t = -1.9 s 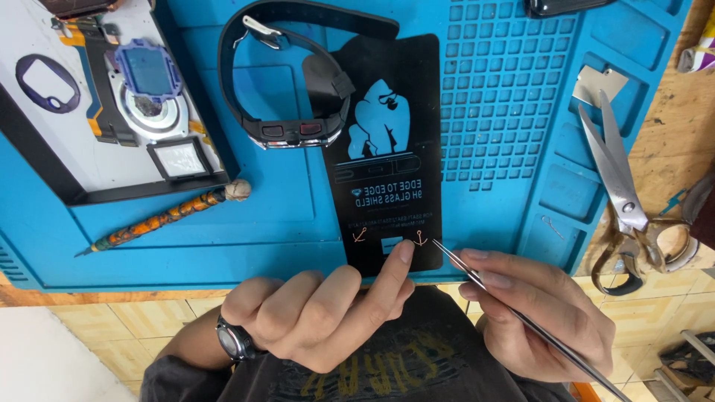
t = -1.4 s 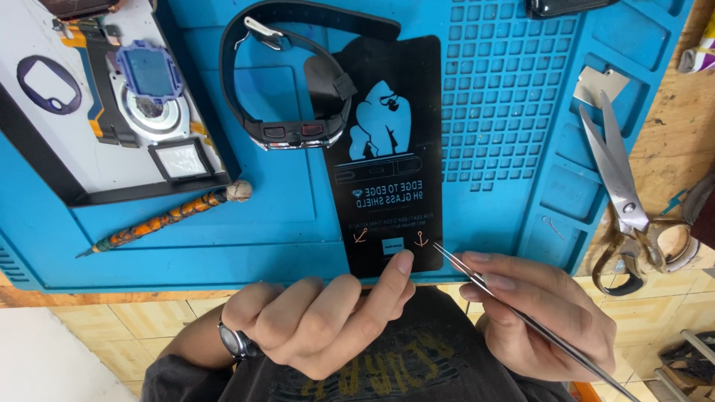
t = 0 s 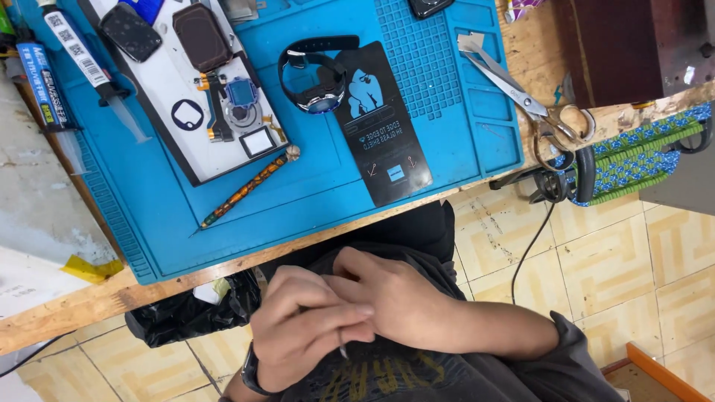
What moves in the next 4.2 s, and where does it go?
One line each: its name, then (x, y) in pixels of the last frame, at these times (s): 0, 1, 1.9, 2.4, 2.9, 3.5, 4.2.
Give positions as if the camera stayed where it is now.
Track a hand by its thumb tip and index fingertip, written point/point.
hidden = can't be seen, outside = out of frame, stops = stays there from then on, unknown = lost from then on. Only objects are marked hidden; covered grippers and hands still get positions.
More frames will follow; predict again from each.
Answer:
metal tweezers: (342, 346) (450, 151) (450, 151) (449, 147) (425, 115) (395, 140) (362, 145)
small curved copper wire (anchor arms): (372, 174) (372, 174) (372, 174) (377, 172) (366, 107) (368, 106) (354, 100)
left hand: (370, 330)/(365, 306) (359, 188)/(355, 180) (359, 191)/(357, 181) (355, 185)/(355, 178) (352, 187)/(349, 180) (345, 193)/(350, 188) (337, 194)/(344, 187)
right hand: (337, 293)/(347, 296) (408, 170)/(404, 154) (405, 174)/(397, 154) (408, 167)/(403, 151) (399, 125)/(376, 104) (374, 139)/(360, 114) (349, 133)/(344, 118)

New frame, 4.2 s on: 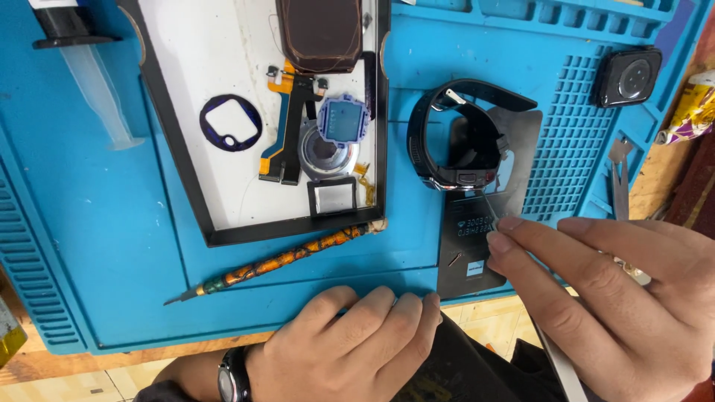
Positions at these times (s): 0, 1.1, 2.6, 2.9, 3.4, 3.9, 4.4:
metal tweezers: (547, 335) (564, 349) (584, 325) (585, 323) (588, 315) (593, 314) (598, 317)
small curved copper wire (anchor arms): (483, 192) (472, 268) (470, 253) (470, 254) (473, 252) (476, 254) (482, 256)
left hand: (429, 325)/(433, 309) (440, 307)/(451, 293) (470, 302)/(465, 277) (474, 302)/(468, 275) (472, 299)/(467, 269) stops
right hand: (520, 296)/(494, 245) (523, 351)/(528, 319) (523, 320)/(521, 291) (538, 330)/(528, 290) (541, 320)/(526, 289) stops

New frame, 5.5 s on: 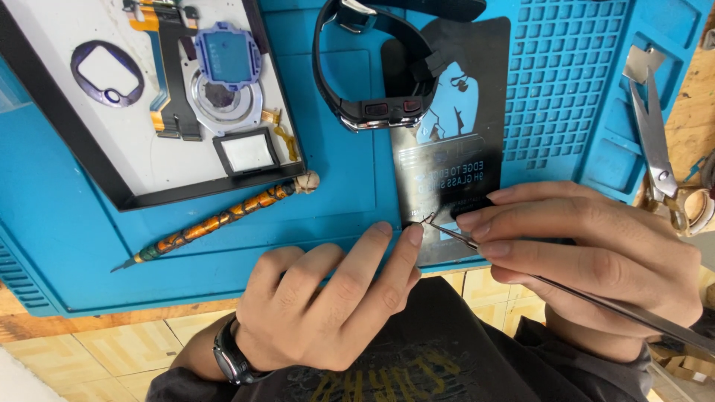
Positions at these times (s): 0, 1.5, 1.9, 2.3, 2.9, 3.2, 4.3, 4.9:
metal tweezers: (570, 290) (580, 297) (592, 294) (591, 291) (590, 284) (592, 284) (606, 290) (615, 296)
small curved copper wire (anchor arms): (428, 222) (429, 227) (436, 229) (436, 228) (432, 235) (433, 238) (435, 231) (442, 231)
small looped copper wire pin (anchor shank): (427, 218) (428, 223) (431, 225) (431, 225) (432, 231) stops
right hand: (499, 296)/(486, 258) (511, 295)/(503, 265) (512, 286)/(508, 260) (510, 285)/(507, 261) (508, 282)/(504, 255) (513, 281)/(506, 257) (519, 281)/(512, 254) (519, 284)/(517, 257)

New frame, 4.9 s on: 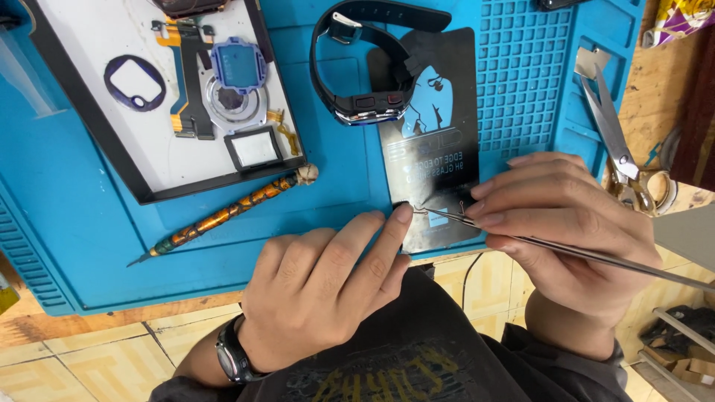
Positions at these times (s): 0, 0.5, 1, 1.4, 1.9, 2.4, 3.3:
metal tweezers: (565, 249) (566, 251) (572, 252) (593, 224) (555, 203) (561, 214) (549, 316)
small curved copper wire (anchor arms): (420, 208) (421, 207) (426, 207) (426, 139) (404, 123) (410, 130) hidden
small looped copper wire pin (anchor shank): (418, 212) (419, 213) (419, 213) (419, 213) (419, 213) (419, 213) (434, 213)
left hand: (410, 257)/(405, 212) (410, 257)/(411, 221) (416, 262)/(406, 210) (422, 276)/(398, 212) (414, 271)/(392, 212) (414, 274)/(397, 210) (443, 276)/(427, 214)
right hand: (488, 248)/(485, 226) (482, 252)/(482, 229) (495, 249)/(493, 227) (501, 191)/(496, 178) (454, 173)/(452, 158) (457, 180)/(454, 164) (516, 298)/(510, 280)

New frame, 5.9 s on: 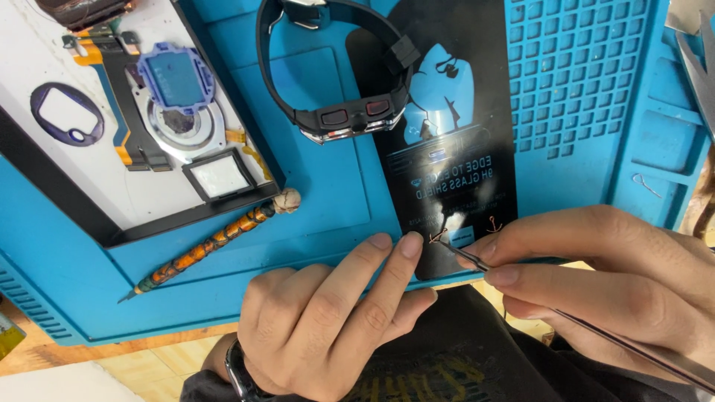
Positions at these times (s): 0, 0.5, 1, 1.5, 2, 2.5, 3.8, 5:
metal tweezers: hidden hidden outside outside (569, 389) (586, 342) (578, 334) (589, 333)
left hand: (433, 294)/(413, 244) (434, 300)/(412, 249) (433, 315)/(419, 263) (439, 325)/(456, 283) (426, 316)/(456, 265) (406, 274)/(442, 241) (402, 271)/(443, 239) (393, 263)/(439, 229)

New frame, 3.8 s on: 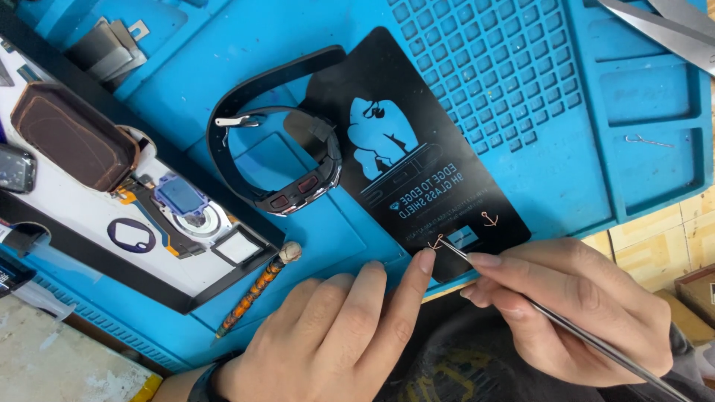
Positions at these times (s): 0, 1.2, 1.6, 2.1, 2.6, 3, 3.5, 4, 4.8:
metal tweezers: (565, 323) (574, 321) (573, 319) (581, 318) (575, 309) (574, 309) (574, 308) (573, 308) (580, 298)
right hand: (502, 298)/(487, 257) (507, 289)/(490, 253) (507, 291)/(488, 253) (514, 317)/(485, 262) (499, 305)/(469, 254) (501, 304)/(473, 254) (505, 303)/(474, 253) (501, 299)/(475, 255) (512, 294)/(479, 250)

